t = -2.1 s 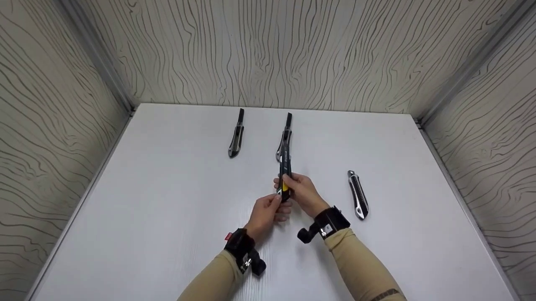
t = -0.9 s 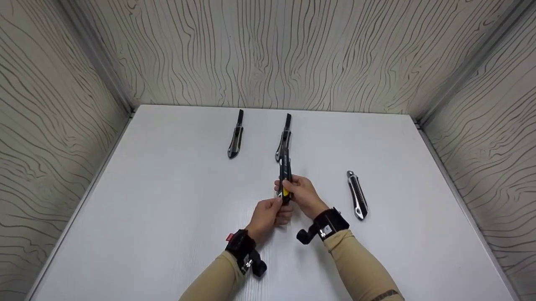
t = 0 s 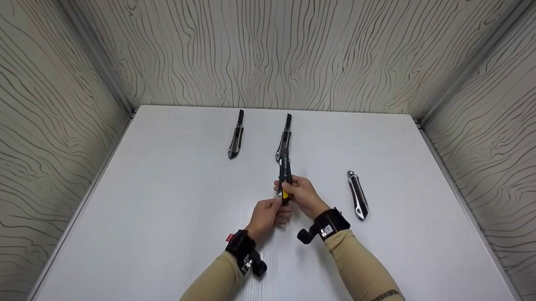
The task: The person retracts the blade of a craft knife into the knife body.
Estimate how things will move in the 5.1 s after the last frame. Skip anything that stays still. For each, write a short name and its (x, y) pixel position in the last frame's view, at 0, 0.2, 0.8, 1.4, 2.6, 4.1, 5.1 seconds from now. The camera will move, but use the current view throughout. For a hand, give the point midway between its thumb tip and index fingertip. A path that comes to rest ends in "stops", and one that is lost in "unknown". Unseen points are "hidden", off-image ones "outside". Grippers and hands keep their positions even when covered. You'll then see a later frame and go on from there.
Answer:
black craft knife with yellow slider: (286, 176) (285, 176) (286, 177) (288, 178) (318, 187) (339, 196) (341, 197)
left hand: (293, 209) (293, 209) (293, 210) (295, 211) (321, 222) (322, 222) (312, 216)
right hand: (287, 188) (287, 190) (287, 191) (290, 191) (320, 200) (344, 207) (347, 201)

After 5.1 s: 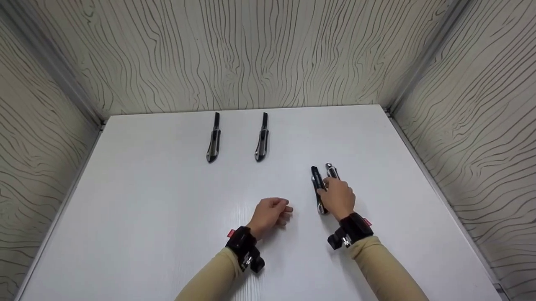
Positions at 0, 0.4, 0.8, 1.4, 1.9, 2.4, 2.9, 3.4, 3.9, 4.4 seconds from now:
silver and black craft knife: (262, 143) (262, 143) (262, 143) (262, 143) (262, 143) (263, 140) (263, 141) (260, 142) (260, 144) (265, 159)
left hand: (294, 210) (279, 201) (264, 183) (265, 169) (269, 164) (271, 163) (269, 163) (265, 162) (264, 164) (269, 179)
right hand: (327, 192) (313, 187) (293, 188) (289, 188) (290, 186) (291, 187) (292, 186) (290, 187) (289, 185) (289, 174)

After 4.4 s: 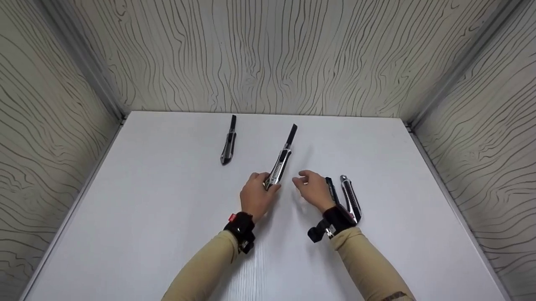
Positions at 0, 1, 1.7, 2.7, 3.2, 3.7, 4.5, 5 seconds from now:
silver and black craft knife: (280, 166) (289, 186) (287, 189) stops
left hand: (282, 187) (291, 206) (291, 214) (295, 221) (294, 221) stops
right hand: (302, 183) (299, 180) (293, 180) (291, 180) (290, 181) stops

